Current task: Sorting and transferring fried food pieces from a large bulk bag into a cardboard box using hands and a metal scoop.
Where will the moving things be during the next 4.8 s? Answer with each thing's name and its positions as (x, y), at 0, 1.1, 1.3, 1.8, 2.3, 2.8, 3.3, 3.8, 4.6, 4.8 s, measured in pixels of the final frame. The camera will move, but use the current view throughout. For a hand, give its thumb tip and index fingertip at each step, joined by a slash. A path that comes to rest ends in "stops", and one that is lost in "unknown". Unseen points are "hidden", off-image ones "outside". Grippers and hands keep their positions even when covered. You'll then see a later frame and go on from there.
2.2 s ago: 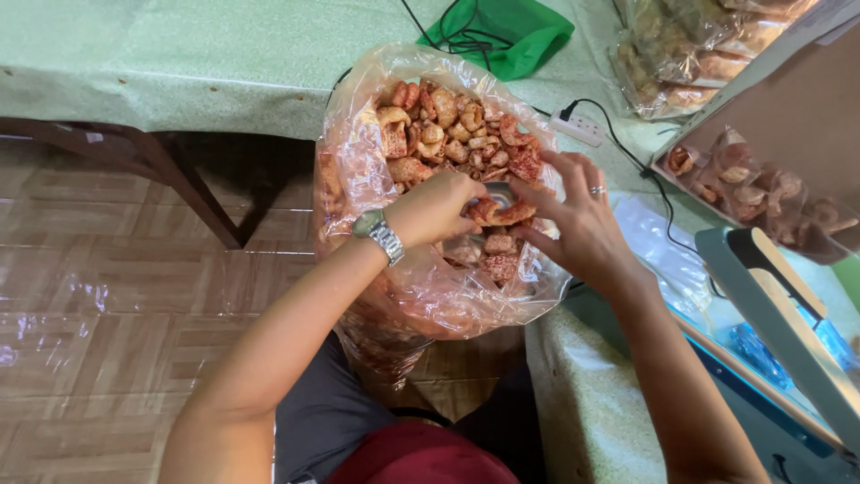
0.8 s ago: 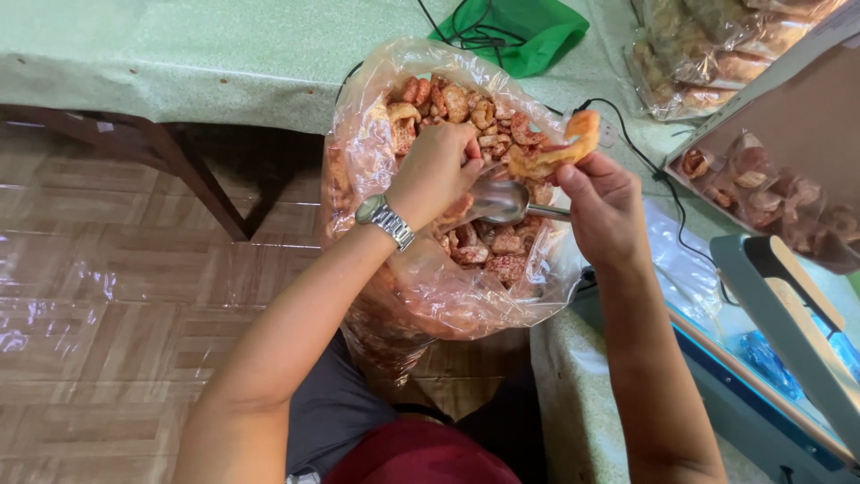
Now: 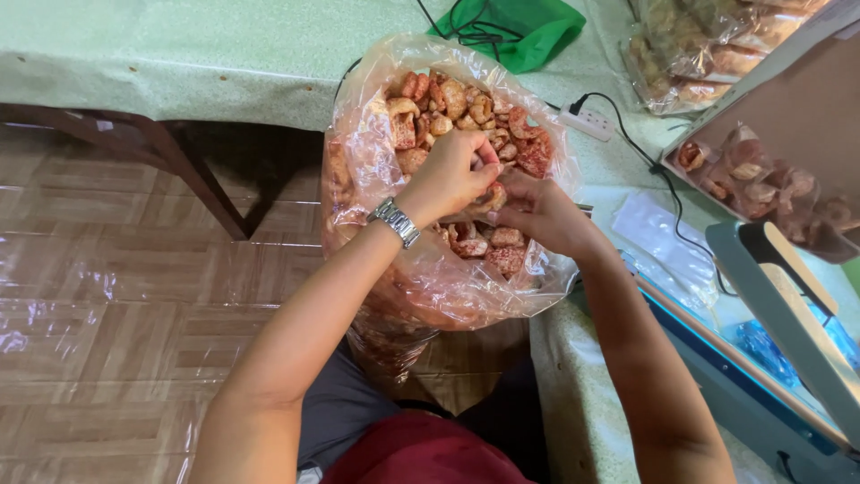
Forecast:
small clear plastic pouch: (477, 198) (505, 197) (504, 202) (508, 190) (508, 196) (507, 191) (509, 201) (514, 214) (504, 186) (481, 172)
long curved fried pork rind: (492, 199) (529, 208) (521, 214) (520, 194) (500, 201) (513, 201) (509, 201) (515, 217) (495, 194) (479, 179)
left hand: (499, 169)/(496, 169) (472, 234)/(499, 169) (476, 227)/(509, 166) (476, 237)/(501, 156) (482, 242)/(496, 157) (489, 239)/(505, 186) (504, 259)/(513, 189) (498, 254)/(523, 211) (477, 236)/(514, 194) (452, 199)/(500, 143)
right hand: (490, 221)/(487, 209) (539, 209)/(527, 207) (533, 211)/(511, 201) (537, 177)/(523, 180) (521, 203)/(509, 192) (564, 191)/(542, 157) (557, 175)/(551, 170) (560, 199)/(538, 202) (532, 153)/(516, 145) (523, 120)/(502, 128)

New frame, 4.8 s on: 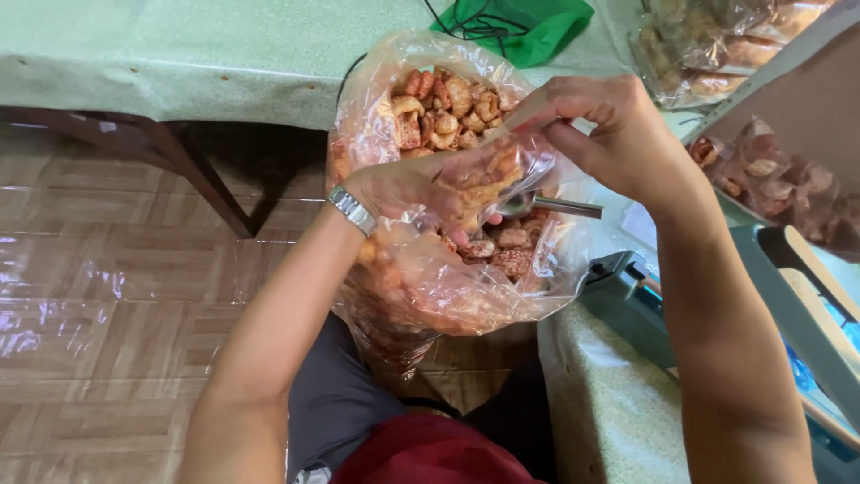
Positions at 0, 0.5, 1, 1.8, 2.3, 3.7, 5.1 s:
small clear plastic pouch: (489, 177) (449, 142) (466, 157) (503, 190) (506, 193) (494, 201) (779, 130)
long curved fried pork rind: (486, 184) (443, 153) (453, 166) hidden hidden hidden hidden
left hand: (459, 206)/(507, 145) (436, 212)/(430, 153) (471, 220)/(453, 152) (498, 244)/(495, 184) (496, 252)/(509, 191) (500, 256)/(512, 182) (460, 213)/(470, 165)
right hand: (533, 124)/(510, 133) (515, 246)/(503, 231) (517, 241)/(528, 235) (509, 203)/(499, 166) (507, 222)/(493, 172) (519, 217)/(504, 195) (847, 117)/(850, 127)

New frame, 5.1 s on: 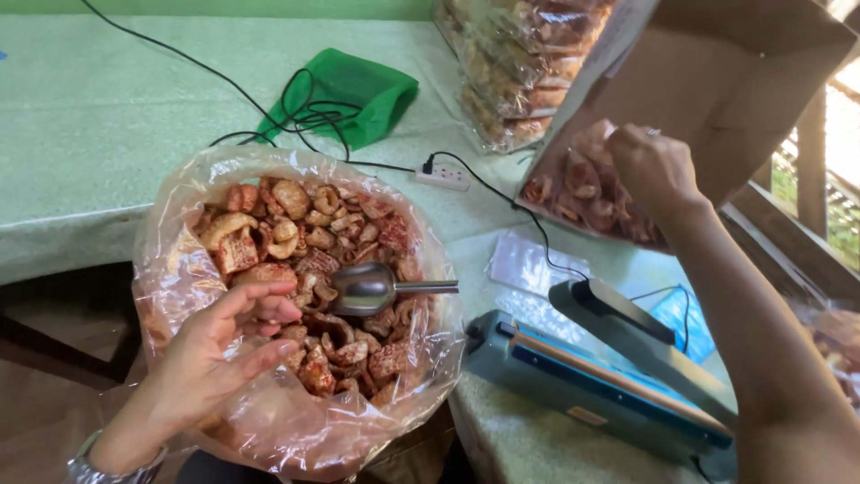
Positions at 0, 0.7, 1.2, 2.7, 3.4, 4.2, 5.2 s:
metal scoop: (370, 289) (370, 289) (370, 289) (354, 297) (297, 328) (291, 343) (291, 343)
small clear plastic pouch: (591, 155) (575, 179) (553, 168) stops
small clear plastic pouch: hidden hidden (528, 266) (49, 326) (157, 301) (201, 298) (339, 269)
reddish fried pork rind: hidden hidden hidden hidden hidden (332, 316) (364, 278)
left hand: (291, 349)/(295, 289) (485, 258)/(493, 229) (502, 265)/(516, 265) (11, 334)/outside (103, 291)/(108, 269) (182, 277)/(184, 267) (339, 266)/(334, 267)
right hand: (623, 149)/(627, 157) (595, 221)/(583, 196) outside/(562, 463) (411, 285)/(402, 270) (331, 308)/(330, 293) (340, 321)/(338, 307) (362, 280)/(377, 296)

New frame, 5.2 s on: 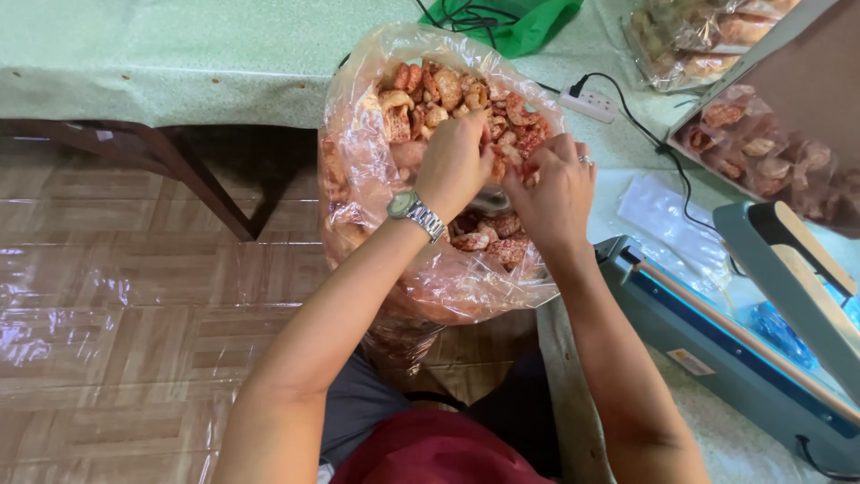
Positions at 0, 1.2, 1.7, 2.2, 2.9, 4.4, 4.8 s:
small clear plastic pouch: (494, 155) (454, 162) (420, 165) (419, 126) (413, 121) (442, 139) (455, 151)
reddish fried pork rind: (517, 167) hidden hidden (420, 141) (406, 149) (445, 157) hidden
small golden fried pork rind: hidden hidden hidden hidden hidden (465, 95) (461, 150)
left hand: (492, 154)/(489, 153) (458, 129)/(452, 117) (429, 133)/(418, 127) (460, 182)/(396, 74) (428, 197)/(401, 118) (466, 203)/(447, 135) (472, 211)/(458, 145)
right hand: (514, 168)/(525, 186) (466, 162)/(459, 176) (431, 181)/(429, 172) (443, 123)/(440, 112) (449, 198)/(439, 168) (460, 119)/(459, 88) (484, 139)/(467, 129)

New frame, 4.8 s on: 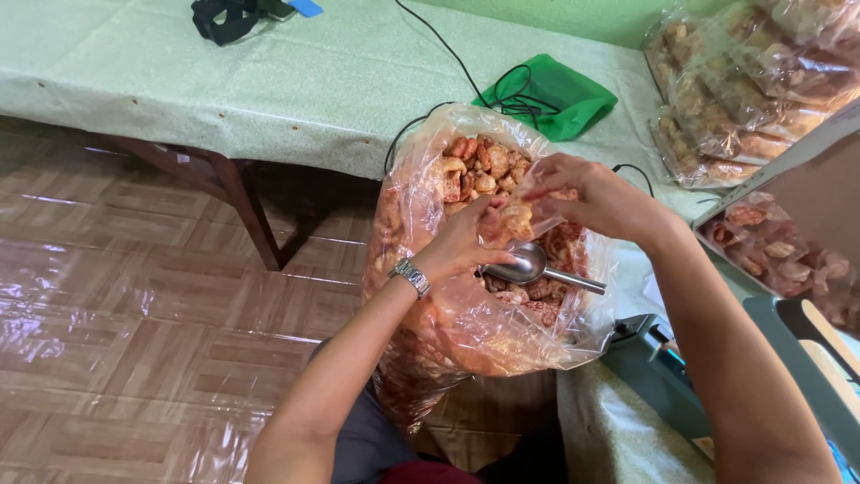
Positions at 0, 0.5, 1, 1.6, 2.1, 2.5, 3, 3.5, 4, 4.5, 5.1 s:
small clear plastic pouch: (508, 215) (518, 222) (462, 191) (506, 212) (517, 223) (496, 180) (457, 198) (478, 204) (506, 210) (532, 213) (681, 246)
small golden fried pork rind: (517, 215) (521, 228) (456, 207) (496, 219) hidden hidden hidden hidden hidden hidden hidden
pale fried pork rind strip: hidden hidden hidden (571, 171) (525, 225) (496, 187) (455, 214) (473, 218) (499, 219) (533, 225) hidden
left hand: (515, 269)/(508, 209) (535, 262)/(522, 184) (476, 247)/(457, 189) (499, 263)/(492, 200) (514, 276)/(519, 211) (499, 244)/(499, 187) (460, 257)/(449, 188) (479, 259)/(471, 184) (516, 260)/(501, 179) (539, 259)/(528, 184) (681, 298)/(690, 260)
right hand: (539, 208)/(525, 198) (529, 220)/(514, 201) (540, 229)/(529, 217) (580, 171)/(583, 151) (536, 207)/(532, 199) (573, 153)/(564, 144) (521, 206)/(543, 188) (520, 202)/(531, 188) (523, 208)/(505, 187) (572, 161)/(553, 165) (712, 237)/(710, 233)

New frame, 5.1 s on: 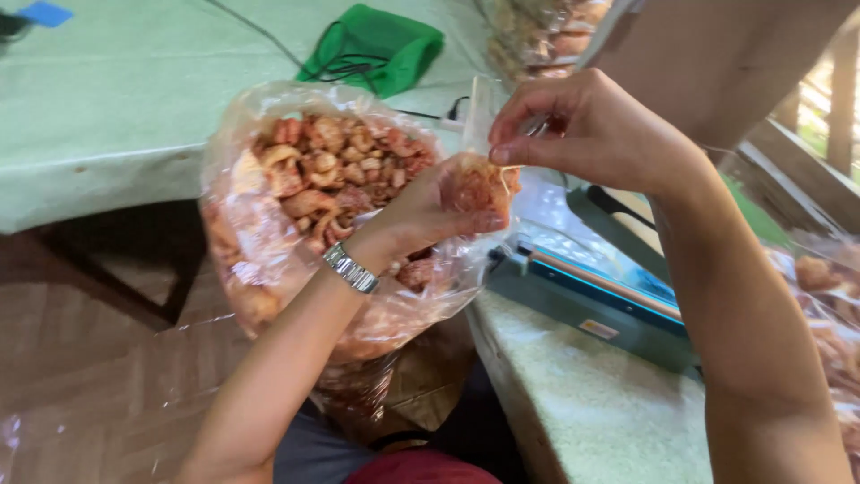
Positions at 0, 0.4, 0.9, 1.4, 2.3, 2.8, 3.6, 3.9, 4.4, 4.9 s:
metal scoop: (393, 231) (393, 231) (393, 231) (393, 231) (393, 231) (378, 232) (376, 239) (379, 248) (375, 263) (379, 232)
small clear plastic pouch: (478, 172) (677, 75) (672, 127) (660, 126) (660, 126) hidden hidden hidden hidden hidden
small clear plastic pouch: hidden hidden hidden (547, 209) (440, 135) (228, 193) (222, 168) (210, 168) (218, 160) (201, 157)
left hand: (497, 221)/(503, 180) (489, 198)/(484, 148) (449, 202)/(455, 177) (519, 218)/(532, 220) (405, 142)/(409, 135) (203, 182)/(200, 169) (214, 201)/(211, 195) (210, 201)/(209, 205) (226, 200)/(223, 193) (214, 195)/(215, 189)
right hand: (498, 155)/(498, 150) (712, 55)/(720, 45) (692, 153)/(697, 146) (699, 222)/(694, 189) (490, 303)/(480, 286) (416, 235)/(414, 222) (414, 227)/(403, 222) (413, 230)/(392, 227) (407, 258)/(405, 258) (414, 239)/(402, 233)

